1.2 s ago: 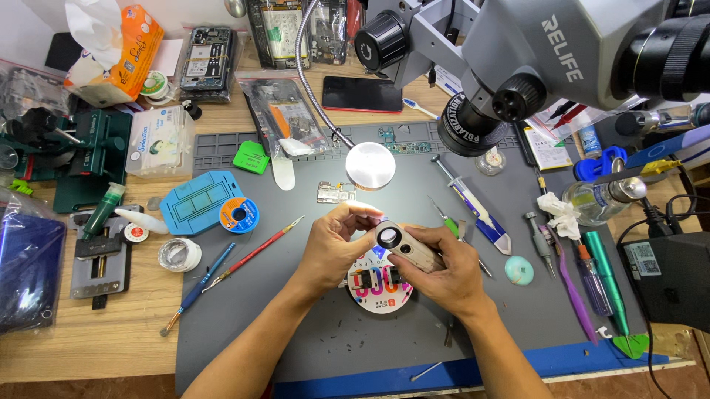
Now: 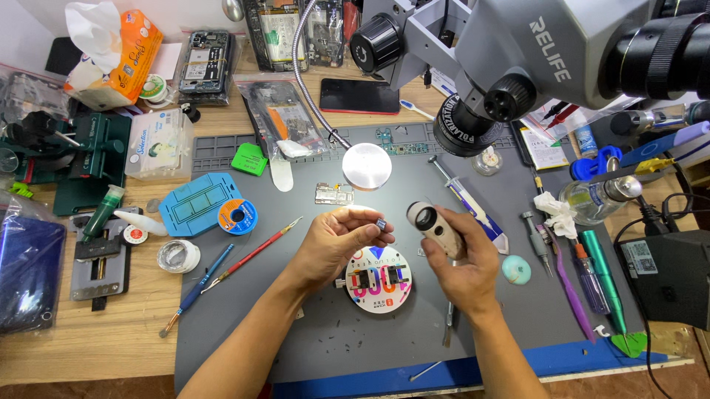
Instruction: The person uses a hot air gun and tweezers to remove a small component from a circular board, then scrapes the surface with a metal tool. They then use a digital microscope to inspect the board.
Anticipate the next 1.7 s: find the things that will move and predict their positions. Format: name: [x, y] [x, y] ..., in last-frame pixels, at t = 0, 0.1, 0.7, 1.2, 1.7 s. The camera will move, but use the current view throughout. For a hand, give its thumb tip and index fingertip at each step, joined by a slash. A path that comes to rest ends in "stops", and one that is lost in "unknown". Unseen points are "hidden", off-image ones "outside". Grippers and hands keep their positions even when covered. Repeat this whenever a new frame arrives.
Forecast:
handheld silver magnifier loupe: [436, 229] [419, 241] [408, 250] stops
right hand: [425, 239]/[440, 214] [410, 251]/[428, 224] [393, 261]/[412, 236] stops

